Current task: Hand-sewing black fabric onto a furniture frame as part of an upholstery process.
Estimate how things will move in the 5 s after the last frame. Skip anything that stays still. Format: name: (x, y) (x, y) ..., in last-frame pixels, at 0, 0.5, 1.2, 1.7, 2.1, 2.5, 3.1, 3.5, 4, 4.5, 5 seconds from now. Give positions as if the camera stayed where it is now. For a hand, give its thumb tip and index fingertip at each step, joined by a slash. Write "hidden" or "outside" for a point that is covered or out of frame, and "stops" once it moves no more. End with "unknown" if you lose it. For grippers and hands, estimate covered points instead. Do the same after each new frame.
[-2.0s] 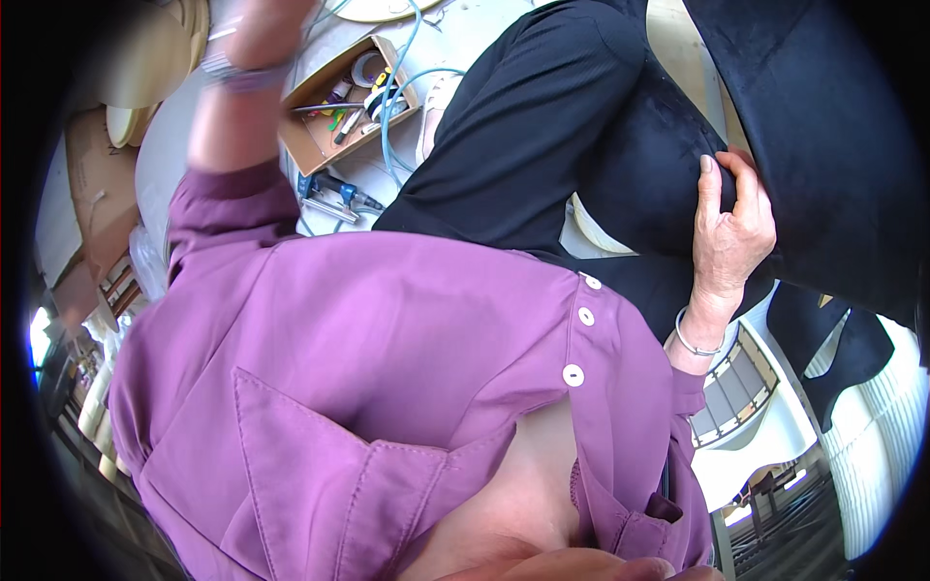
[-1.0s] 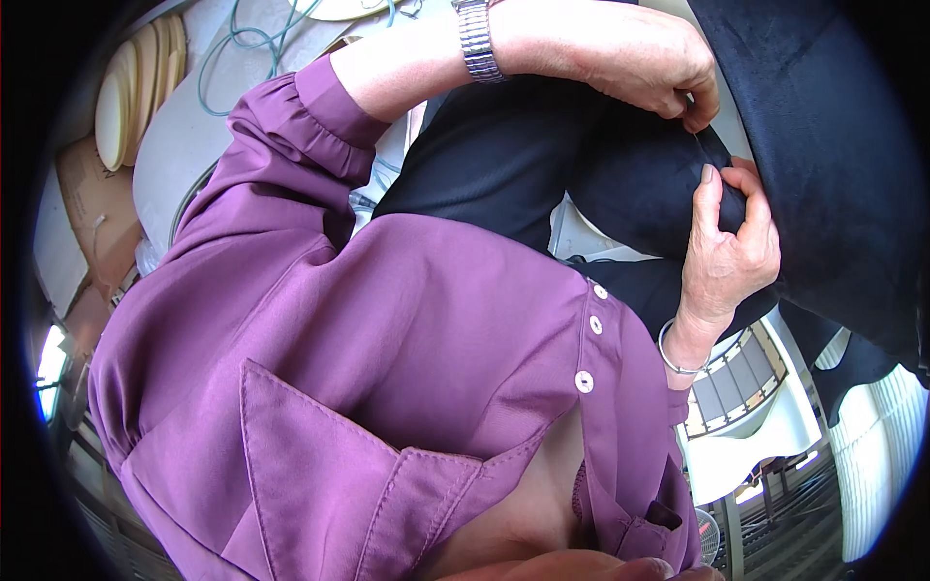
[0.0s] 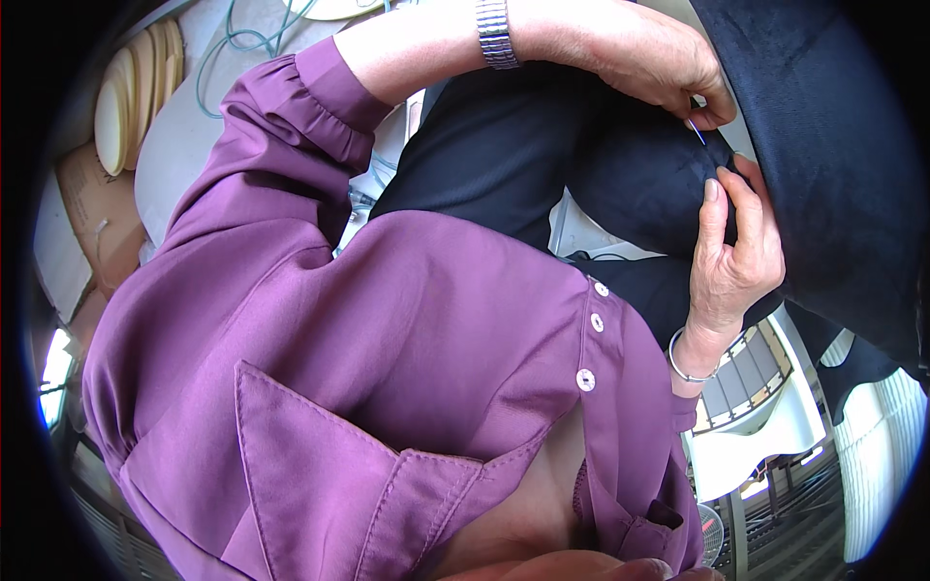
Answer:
sewing needle with black thread: (697, 134) hidden hidden hidden hidden (738, 152) (737, 120) (733, 152) (706, 189) (674, 230) (418, 31)
left hand: (699, 121)/(698, 125) (713, 154)/(737, 151) unknown
right hand: (713, 180)/(722, 171) (727, 171)/(741, 167) (700, 156)/(722, 127) (763, 245)/(751, 236) (762, 254)/(770, 242) (733, 226)/(747, 210) (731, 226)/(751, 206) (744, 224)/(763, 208) (736, 189)/(749, 164) (616, 152)/(619, 137) (652, 48)/(629, 51)

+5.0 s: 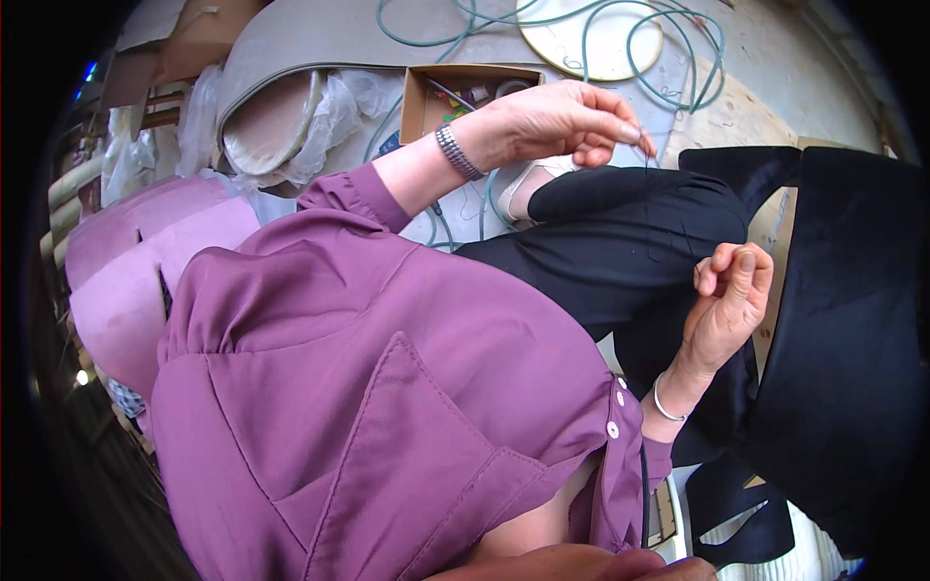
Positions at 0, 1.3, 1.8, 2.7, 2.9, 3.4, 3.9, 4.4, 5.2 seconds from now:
sewing needle with black thread: (644, 142) (709, 232) hidden hidden hidden hidden hidden (761, 345) (768, 313)
small thread snips: (575, 64) (590, 55) (617, 95) (714, 422) (743, 424) hidden hidden hidden hidden
left hand: (633, 133)/(635, 142) (589, 57)/(590, 49) (733, 331)/(760, 328) (708, 404)/(738, 401) (732, 405)/(760, 390) (740, 81)/(746, 113) (742, 104)/(751, 121) (750, 340)/(766, 323) (758, 332)/(767, 309)
right hand: (751, 256)/(737, 249) (713, 239)/(712, 239) (753, 341)/(755, 321) (691, 395)/(693, 375) (703, 416)/(699, 408) (680, 387)/(680, 379) (693, 392)/(721, 384) (691, 365)/(742, 360) (708, 369)/(743, 357)

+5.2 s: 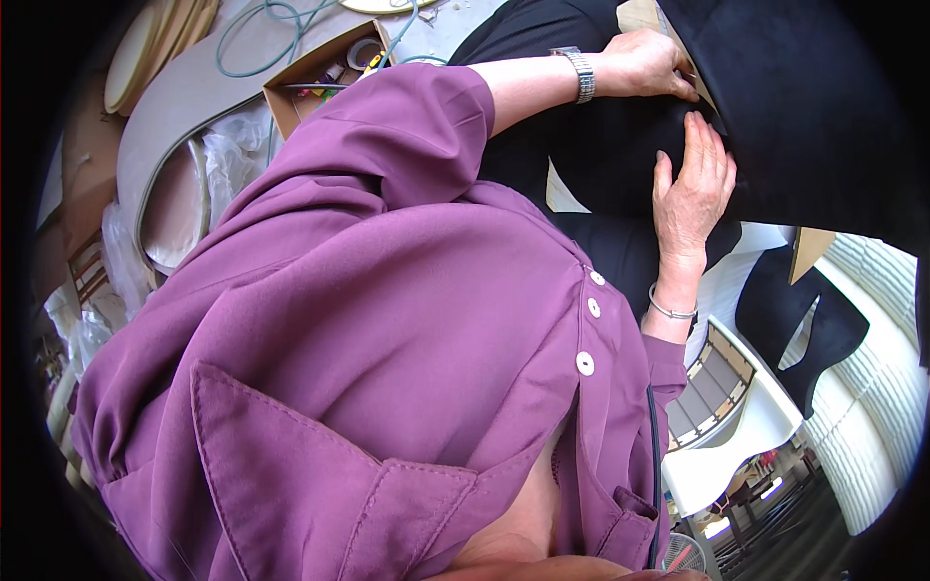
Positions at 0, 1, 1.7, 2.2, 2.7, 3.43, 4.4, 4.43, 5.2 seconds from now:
sewing needle with black thread: (689, 80) hidden hidden hidden hidden (656, 144) hidden hidden (711, 144)
chair frame covered in black fabric: (764, 119) (764, 119) (764, 119) (764, 119) (764, 119) (764, 119) (770, 133) stops
left hand: (692, 100)/(688, 80) (703, 114)/(700, 100) (691, 123)/(696, 114) (688, 127)/(694, 120) (685, 120)/(690, 106) (648, 136)/(670, 125) (691, 69)/(690, 57) (682, 75)/(681, 63) (705, 133)/(705, 128)
right hand: (669, 154)/(690, 117) (663, 150)/(698, 117) (673, 157)/(705, 136) (690, 158)/(697, 125) (685, 164)/(695, 132) (690, 155)/(698, 136) (717, 136)/(723, 145) (718, 138)/(724, 147) (789, 212)/(797, 209)

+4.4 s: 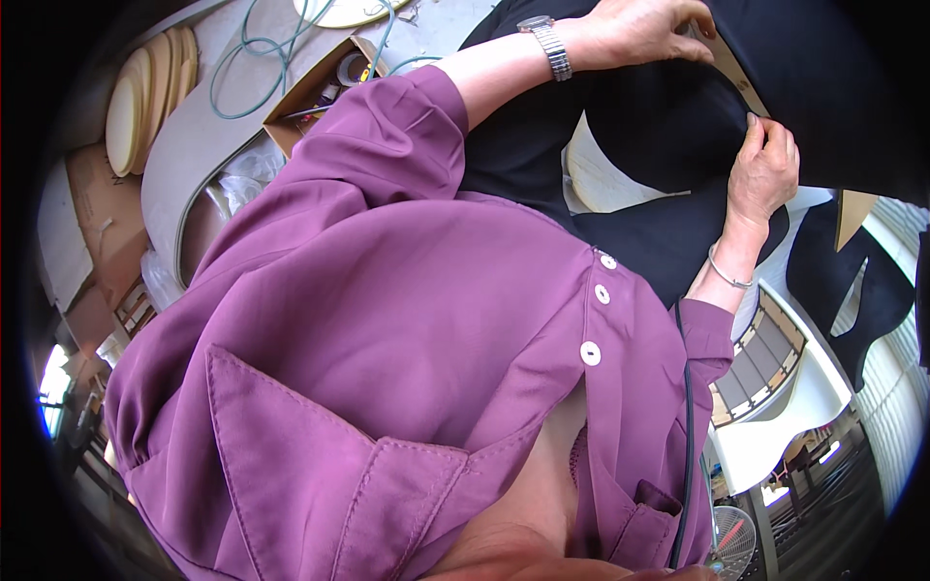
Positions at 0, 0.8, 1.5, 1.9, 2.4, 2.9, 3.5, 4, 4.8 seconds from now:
sewing needle with black thread: hidden (741, 123) (732, 103) (710, 67) (717, 98) (722, 108) hidden hidden (712, 120)
chair frame covered in black fabric: (806, 109) (813, 111) (812, 103) (797, 100) (801, 107) (798, 129) (800, 125) (783, 127) (779, 126)
left hand: (698, 49)/(694, 34) (733, 110)/(732, 105) (721, 90)/(721, 81) (691, 43)/(691, 38) (703, 73)/(700, 70) (711, 84)/(708, 81) (712, 92)/(712, 86) (713, 99)/(720, 87) (700, 114)/(711, 104)
right hand: (747, 115)/(755, 125) (829, 193)/(838, 187) (881, 212)/(869, 182) (886, 198)/(872, 164) (871, 224)/(860, 190) (866, 221)/(859, 190) (857, 229)/(861, 221) (650, 181)/(693, 130) (686, 174)/(708, 138)

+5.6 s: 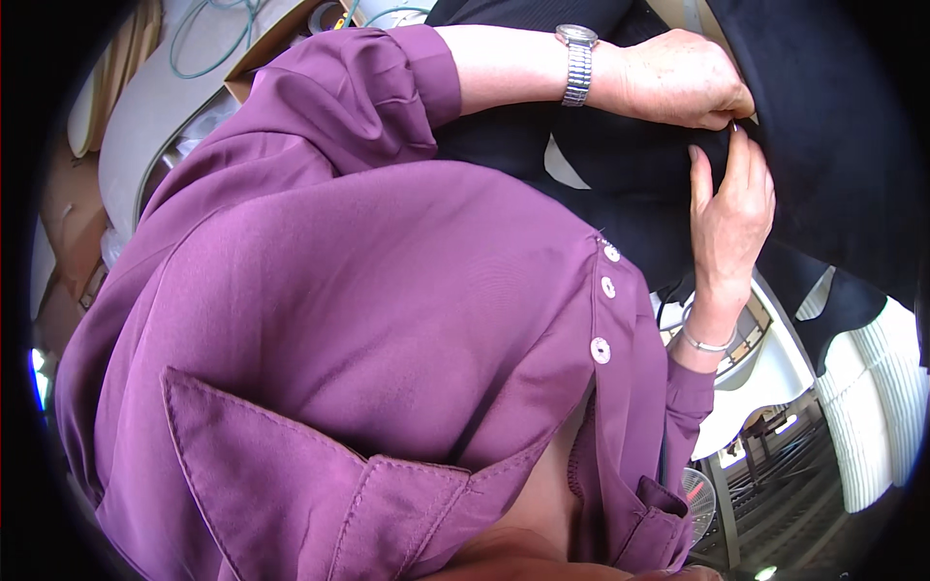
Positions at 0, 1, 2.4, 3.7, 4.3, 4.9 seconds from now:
sewing needle with black thread: (734, 125) hidden hidden hidden (748, 93) (760, 117)
chair frame covered in black fabric: (799, 145) (804, 142) (807, 139) (765, 48) (824, 143) (841, 168)
left hand: (728, 121)/(733, 113) (738, 118)/(747, 115) (755, 115)/(770, 113) (703, 31)/(709, 30) (729, 87)/(742, 83) (740, 111)/(752, 104)
right hand: (699, 149)/(734, 127) (606, 157)/(589, 146) (565, 140)/(564, 135) (662, 136)/(638, 103) (744, 151)/(763, 140) (769, 152)/(781, 135)

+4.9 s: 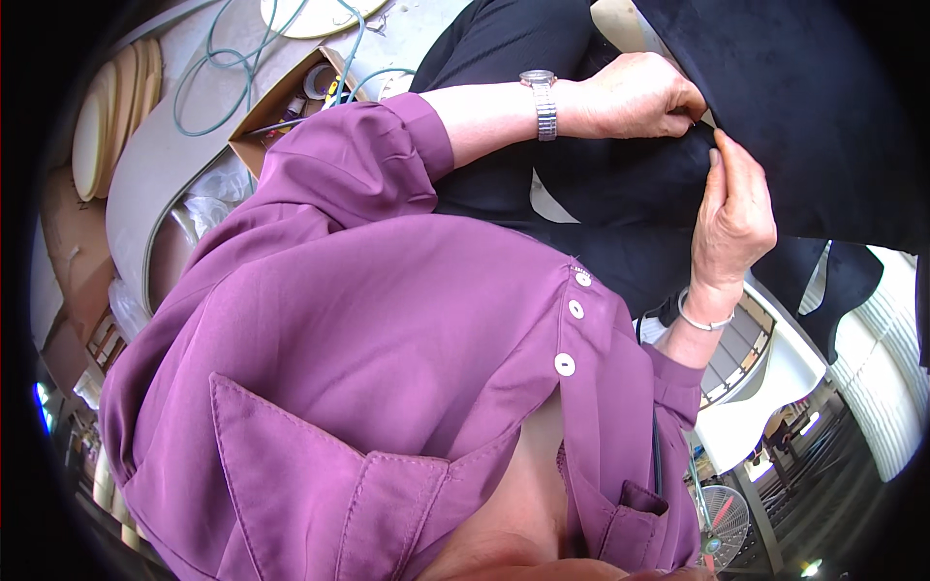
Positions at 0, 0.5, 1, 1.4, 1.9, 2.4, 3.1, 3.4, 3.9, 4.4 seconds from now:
sewing needle with black thread: (703, 125) (718, 142) (717, 139) (718, 136) (705, 150) (691, 166) (684, 182) (678, 190) (677, 167) (674, 144)
left hand: (685, 124)/(695, 115) (706, 137)/(717, 133) (702, 135)/(715, 130) (704, 132)/(718, 125) (710, 131)/(718, 125) (680, 157)/(706, 149) (672, 174)/(701, 155) (665, 178)/(702, 157) (659, 173)/(689, 157) (663, 140)/(680, 130)
right hand: (715, 154)/(722, 134) (724, 155)/(725, 138) (724, 157)/(724, 140) (726, 152)/(723, 140) (733, 155)/(727, 149) (726, 182)/(722, 161) (723, 177)/(724, 160) (727, 173)/(728, 161) (718, 180)/(717, 166) (719, 180)/(716, 165)

